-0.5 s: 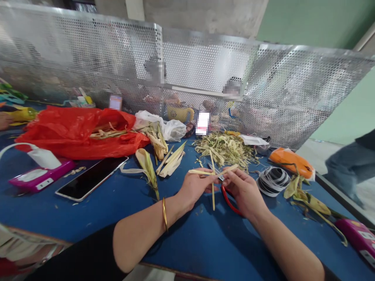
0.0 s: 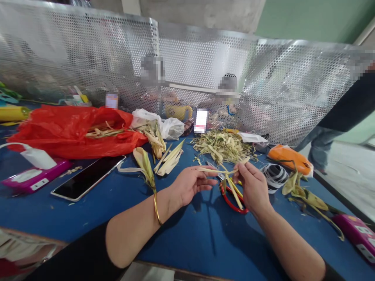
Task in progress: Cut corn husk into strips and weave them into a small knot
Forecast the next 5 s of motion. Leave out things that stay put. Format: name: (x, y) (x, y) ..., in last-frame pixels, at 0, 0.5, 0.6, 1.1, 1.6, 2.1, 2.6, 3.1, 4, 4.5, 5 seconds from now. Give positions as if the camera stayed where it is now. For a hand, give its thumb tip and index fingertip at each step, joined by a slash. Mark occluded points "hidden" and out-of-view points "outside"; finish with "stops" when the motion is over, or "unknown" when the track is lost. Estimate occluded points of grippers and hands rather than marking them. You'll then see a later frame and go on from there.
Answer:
thin interwoven corn husk strips: (225, 173) (221, 179) (221, 179) (217, 189) (220, 195) (211, 174) (211, 176) (214, 174) (209, 168) (216, 176) (218, 177)
left hand: (208, 177)/(213, 169) (225, 177)/(224, 185) (226, 178)/(225, 185) (222, 187)/(220, 193) (224, 189)/(218, 207) (213, 173)/(215, 179) (215, 173)/(217, 177) (223, 182)/(221, 179) (213, 173)/(211, 172) (219, 182)/(219, 180) (222, 182)/(221, 181)
right hand: (238, 162)/(236, 170) (226, 168)/(225, 176) (226, 169)/(224, 176) (225, 169)/(223, 170) (225, 175)/(225, 182) (218, 181)/(216, 185) (216, 180)/(215, 186) (207, 191)/(205, 194) (214, 184)/(209, 185) (221, 176)/(218, 181) (220, 173)/(222, 182)

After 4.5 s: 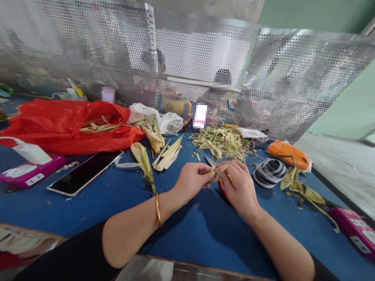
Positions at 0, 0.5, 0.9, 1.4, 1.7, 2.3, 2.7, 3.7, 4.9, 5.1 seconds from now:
thin interwoven corn husk strips: (215, 171) (217, 172) (212, 168) (211, 168) (210, 169) (212, 168) (213, 171) (214, 175) (216, 183) (216, 184)
left hand: (218, 177)/(218, 175) (221, 177)/(220, 176) (214, 167)/(214, 169) (214, 170)/(213, 171) (215, 170)/(213, 170) (212, 169)/(210, 165) (219, 174)/(219, 171) (217, 177)/(219, 174) (215, 184)/(219, 189) (214, 185)/(217, 190)
right hand: (220, 171)/(217, 176) (219, 168)/(220, 177) (221, 170)/(218, 166) (221, 169)/(219, 171) (214, 179)/(212, 183) (220, 166)/(218, 168) (218, 168)/(218, 172) (215, 174)/(220, 180) stops

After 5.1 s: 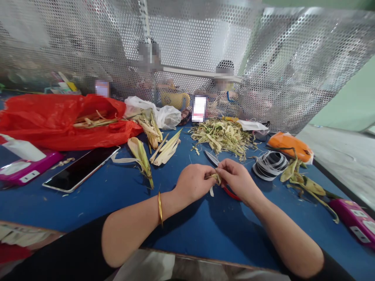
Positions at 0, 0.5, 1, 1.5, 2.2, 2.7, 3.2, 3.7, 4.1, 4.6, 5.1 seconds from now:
thin interwoven corn husk strips: (215, 178) (218, 181) (218, 185) (216, 174) (210, 166) (207, 165) (206, 165) (207, 164) (208, 164) (212, 173) (217, 176)
left hand: (214, 179)/(217, 184) (221, 185)/(219, 191) (225, 191)/(207, 194) (222, 175)/(214, 183) (216, 174)/(213, 175) (217, 163)/(208, 170) (213, 161)/(212, 167) (214, 163)/(212, 166) (215, 162)/(213, 165) (220, 166)/(216, 176) (224, 179)/(220, 182)
right hand: (215, 168)/(219, 174) (220, 161)/(224, 168) (215, 165)/(220, 171) (218, 163)/(220, 172) (205, 182)/(205, 184) (209, 180)/(207, 187) (211, 169)/(215, 172) (216, 168)/(227, 182) (217, 165)/(227, 182) (217, 161)/(221, 171) (221, 160)/(226, 170)

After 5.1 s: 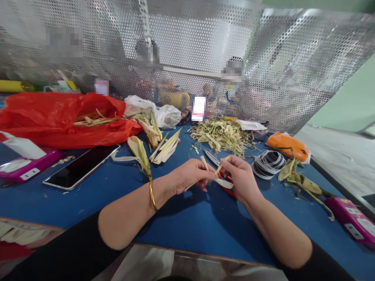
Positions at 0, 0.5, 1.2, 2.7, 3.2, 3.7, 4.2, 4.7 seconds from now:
thin interwoven corn husk strips: (216, 175) (219, 181) (213, 167) (210, 155) (201, 156) (208, 155) (203, 160) (212, 175)
left hand: (222, 177)/(219, 180) (223, 177)/(216, 187) (219, 161)/(217, 173) (213, 156)/(215, 160) (211, 161)/(206, 160) (203, 155)/(206, 155) (211, 162)/(207, 165) (218, 171)/(216, 180)
right hand: (220, 159)/(225, 169) (214, 165)/(219, 175) (228, 150)/(223, 153) (227, 163)/(222, 158) (206, 173)/(204, 176) (220, 164)/(216, 173) (211, 179)/(210, 189) (212, 162)/(216, 172)

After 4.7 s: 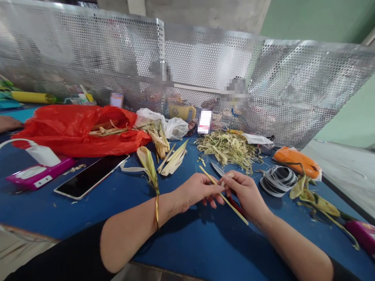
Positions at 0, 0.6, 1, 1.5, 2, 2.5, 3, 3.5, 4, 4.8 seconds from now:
thin interwoven corn husk strips: (221, 190) (225, 199) (223, 198) (219, 180) (219, 175) (220, 180) (217, 179) (211, 173) (220, 185) (219, 180)
left hand: (229, 186)/(226, 195) (230, 197)/(227, 209) (227, 195)/(221, 213) (225, 182)/(223, 190) (223, 181)/(224, 185) (225, 180)/(226, 184) (221, 180)/(221, 180) (216, 175)/(213, 174) (222, 187)/(226, 195) (221, 183)/(218, 178)
right hand: (222, 176)/(225, 186) (223, 175)/(219, 176) (225, 182)/(225, 187) (225, 186)/(218, 185) (218, 191)/(209, 189) (226, 179)/(226, 187) (220, 177)/(222, 185) (221, 188)/(212, 186) (224, 176)/(225, 183) (222, 175)/(227, 184)

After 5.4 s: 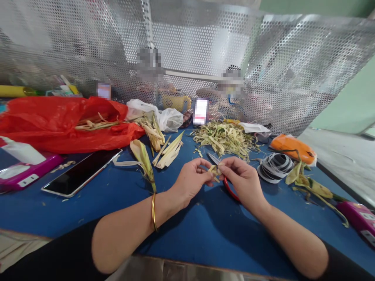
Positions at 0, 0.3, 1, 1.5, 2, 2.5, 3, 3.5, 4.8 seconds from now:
thin interwoven corn husk strips: (214, 171) (214, 173) (213, 175) (213, 177) (213, 177) (215, 184) (219, 184) (219, 184) (210, 169)
left hand: (218, 174)/(213, 169) (217, 177)/(213, 172) (211, 178)/(211, 173) (213, 180)/(213, 174) (215, 179)/(214, 178) (213, 186)/(212, 175) (219, 189)/(218, 194) (229, 192)/(217, 199) (218, 174)/(215, 178)
right hand: (219, 165)/(220, 169) (211, 172)/(218, 177) (212, 175)/(216, 178) (213, 176)/(220, 177) (215, 178)/(214, 175) (211, 178)/(217, 180) (216, 173)/(222, 179) (215, 171)/(220, 178) (208, 188)/(205, 186)

